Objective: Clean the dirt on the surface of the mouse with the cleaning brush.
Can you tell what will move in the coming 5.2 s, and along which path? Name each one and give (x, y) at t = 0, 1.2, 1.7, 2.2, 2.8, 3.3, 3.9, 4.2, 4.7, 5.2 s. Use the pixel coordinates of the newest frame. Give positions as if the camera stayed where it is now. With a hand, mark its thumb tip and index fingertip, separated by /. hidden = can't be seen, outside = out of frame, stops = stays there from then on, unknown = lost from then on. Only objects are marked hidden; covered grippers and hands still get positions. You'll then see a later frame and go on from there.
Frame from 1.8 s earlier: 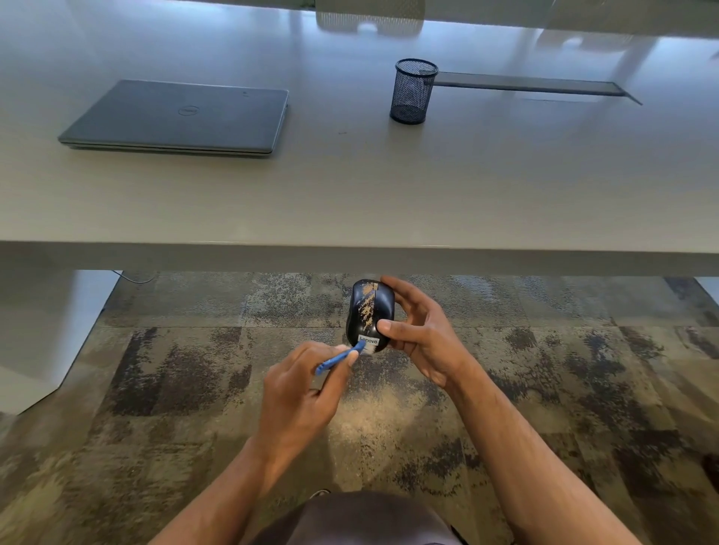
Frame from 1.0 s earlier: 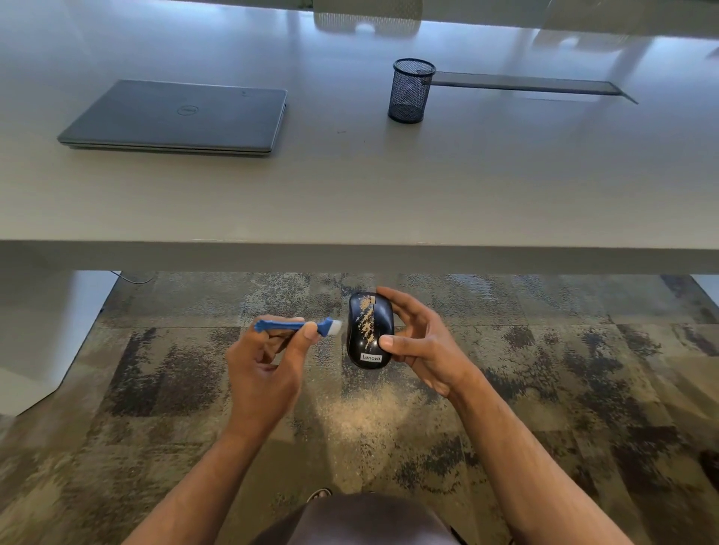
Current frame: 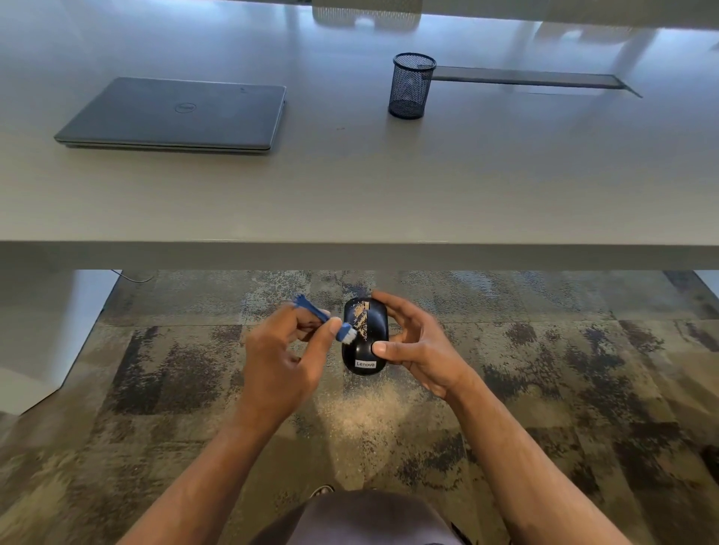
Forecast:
black Lenovo mouse: (365, 336) (367, 343) (364, 350) (364, 347) (365, 351) stops
blue cleaning brush: (326, 319) (352, 317) (317, 293) (336, 307) (309, 280) (322, 283) (341, 279) (336, 271) (345, 276) (376, 284)
left hand: (338, 322)/(330, 319) (359, 319)/(349, 322) (325, 294)/(320, 298) (343, 308)/(334, 313) (316, 279)/(309, 283) (327, 284)/(319, 290) (346, 282)/(339, 283) (343, 273)/(335, 276) (351, 279)/(345, 278) (382, 288)/(374, 287)
right hand: (374, 352)/(372, 299) (375, 357)/(368, 301) (376, 366)/(368, 309) (375, 362)/(369, 303) (379, 369)/(372, 307) (377, 370)/(369, 308) (376, 378)/(365, 314) (379, 376)/(369, 312) (376, 375)/(367, 311) (371, 369)/(366, 306)

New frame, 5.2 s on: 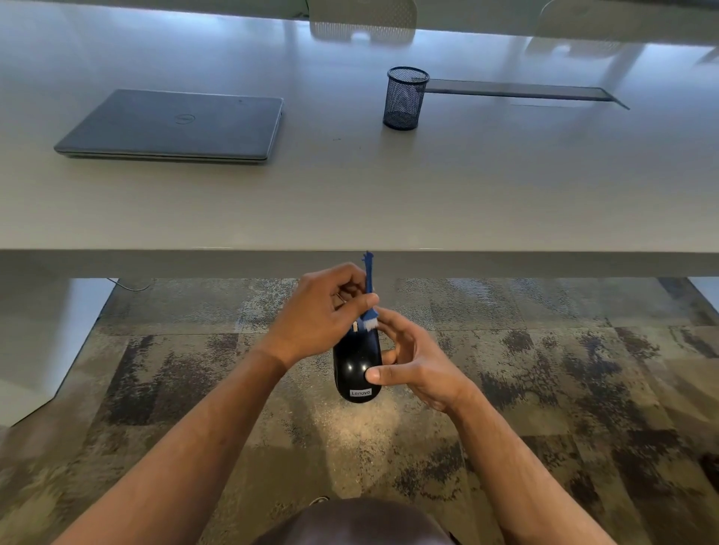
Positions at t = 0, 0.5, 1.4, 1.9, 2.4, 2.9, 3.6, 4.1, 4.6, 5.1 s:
black Lenovo mouse: (357, 361) (357, 356) (353, 355) (355, 358) (359, 352) (370, 339) (383, 315) (381, 311) stops
blue cleaning brush: (370, 291) (346, 272) (344, 270) (344, 279) (338, 277) (305, 275) (318, 292) (310, 282) (296, 269) (302, 284)
left hand: (376, 295)/(368, 294) (353, 274)/(347, 273) (350, 274)/(343, 273) (351, 282)/(346, 282) (344, 284)/(339, 280) (310, 276)/(307, 274) (322, 294)/(320, 290) (318, 284)/(314, 280) (304, 267)/(299, 269) (310, 284)/(306, 284)
right hand: (366, 375)/(360, 313) (366, 374)/(361, 315) (362, 375)/(355, 319) (364, 377)/(357, 321) (369, 372)/(359, 317) (382, 355)/(365, 309) (397, 325)/(372, 286) (396, 320)/(371, 281) stops

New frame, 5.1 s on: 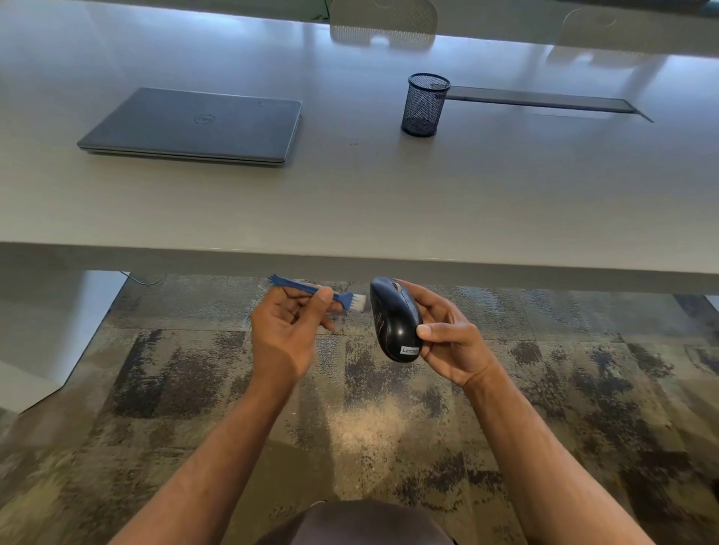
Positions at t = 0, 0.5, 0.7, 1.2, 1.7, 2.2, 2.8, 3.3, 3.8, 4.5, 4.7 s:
blue cleaning brush: (318, 291) (330, 304) (315, 281) (340, 324) (344, 307) (326, 282) (358, 337) (348, 300) (339, 343) (357, 342) (364, 359)
left hand: (326, 292)/(322, 292) (336, 301)/(334, 305) (323, 279)/(318, 281) (348, 323)/(350, 316) (353, 312)/(352, 306) (337, 285)/(333, 281) (369, 340)/(367, 329) (357, 301)/(354, 300) (348, 346)/(348, 341) (371, 342)/(366, 338) (376, 357)/(375, 353)

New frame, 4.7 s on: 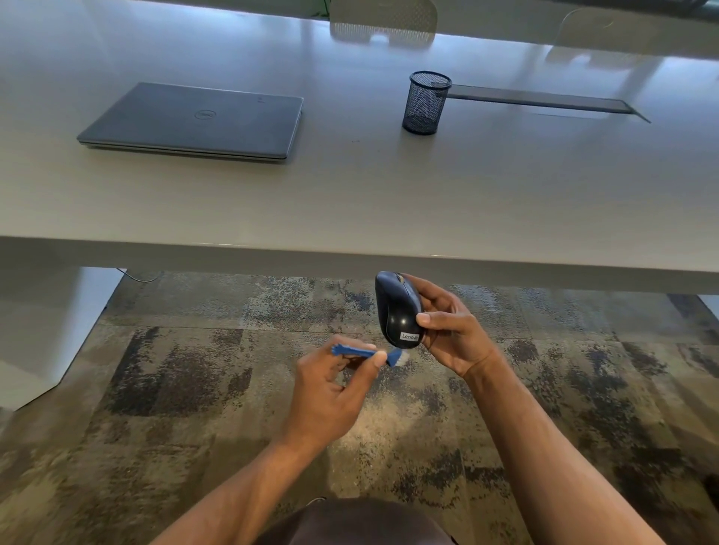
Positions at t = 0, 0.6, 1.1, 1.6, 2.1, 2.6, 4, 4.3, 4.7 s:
black Lenovo mouse: (399, 309) (395, 316) (399, 314) (393, 323) (403, 319) (392, 327) (399, 322) (398, 323) (395, 337)
blue cleaning brush: (368, 354) (334, 278) (363, 341) (326, 277) (366, 334) (326, 276) (337, 319) (337, 293) (325, 266)
left hand: (381, 352)/(380, 348) (342, 278)/(339, 275) (373, 346)/(370, 335) (335, 278)/(331, 275) (371, 340)/(372, 332) (335, 277)/(331, 274) (351, 322)/(345, 315) (345, 296)/(342, 291) (328, 266)/(331, 266)
right hand: (414, 320)/(393, 282) (413, 329)/(387, 288) (417, 326)/(392, 286) (411, 336)/(384, 293) (418, 333)/(393, 291) (407, 338)/(381, 294) (415, 333)/(391, 293) (415, 336)/(391, 293) (410, 349)/(387, 304)

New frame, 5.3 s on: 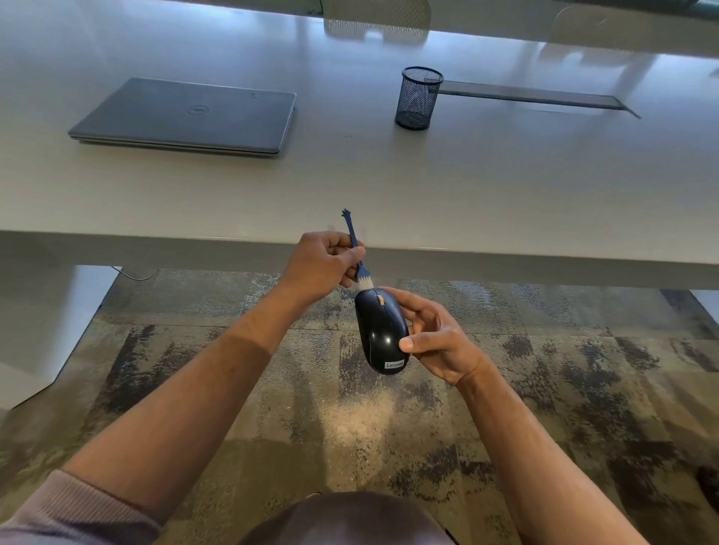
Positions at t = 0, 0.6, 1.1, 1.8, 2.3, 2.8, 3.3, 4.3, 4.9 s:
black Lenovo mouse: (382, 330) (385, 329) (389, 330) (387, 329) (391, 329) (392, 328) (388, 335) (390, 335) (398, 322)
left hand: (358, 250)/(360, 250) (357, 251)/(357, 251) (354, 249)/(353, 251) (359, 250)/(359, 251) (353, 247)/(352, 250) (358, 263)/(357, 266) (366, 259)/(364, 263) (356, 244)/(356, 246) (357, 264)/(359, 264)
right hand: (396, 344)/(374, 297) (399, 343)/(378, 296) (404, 344)/(381, 297) (401, 344)/(380, 296) (406, 343)/(386, 295) (406, 343)/(387, 295) (402, 351)/(382, 302) (405, 350)/(384, 300) (411, 338)/(394, 290)

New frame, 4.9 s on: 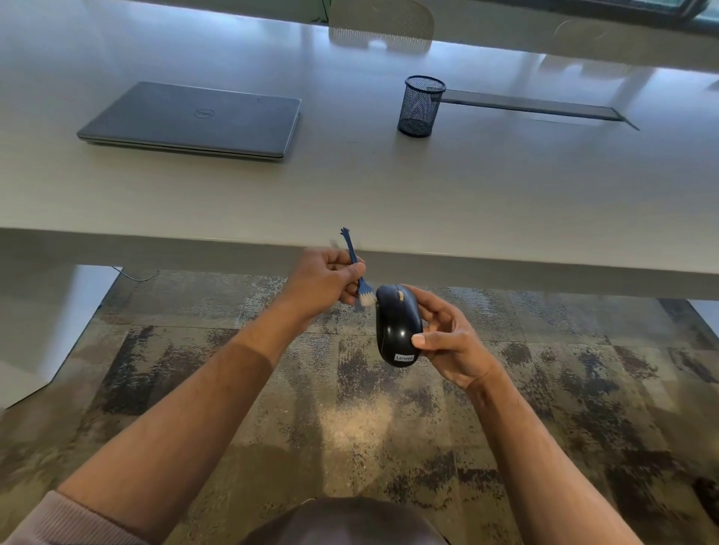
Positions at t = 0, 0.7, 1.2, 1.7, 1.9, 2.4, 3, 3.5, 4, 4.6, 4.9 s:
black Lenovo mouse: (399, 325) (391, 323) (389, 320) (389, 320) (392, 316) (390, 317) (391, 317) (392, 319) (375, 328) (375, 332) (385, 329)
blue cleaning brush: (356, 266) (336, 258) (333, 263) (337, 264) (346, 278) (340, 270) (337, 273) (338, 274) (348, 250) (357, 253) (353, 261)
left hand: (359, 267)/(361, 267) (339, 255)/(342, 259) (334, 258)/(335, 263) (340, 262)/(344, 266) (348, 276)/(352, 280) (343, 268)/(346, 271) (339, 273)/(341, 272) (342, 276)/(344, 275) (350, 246)/(354, 245) (360, 251)/(364, 252) (358, 259)/(359, 264)
right hand: (412, 341)/(395, 293) (404, 338)/(388, 292) (401, 337)/(387, 291) (401, 336)/(386, 290) (404, 332)/(391, 288) (404, 334)/(389, 289) (404, 334)/(391, 290) (404, 336)/(391, 292) (389, 346)/(372, 296) (388, 349)/(371, 297) (396, 345)/(381, 296)

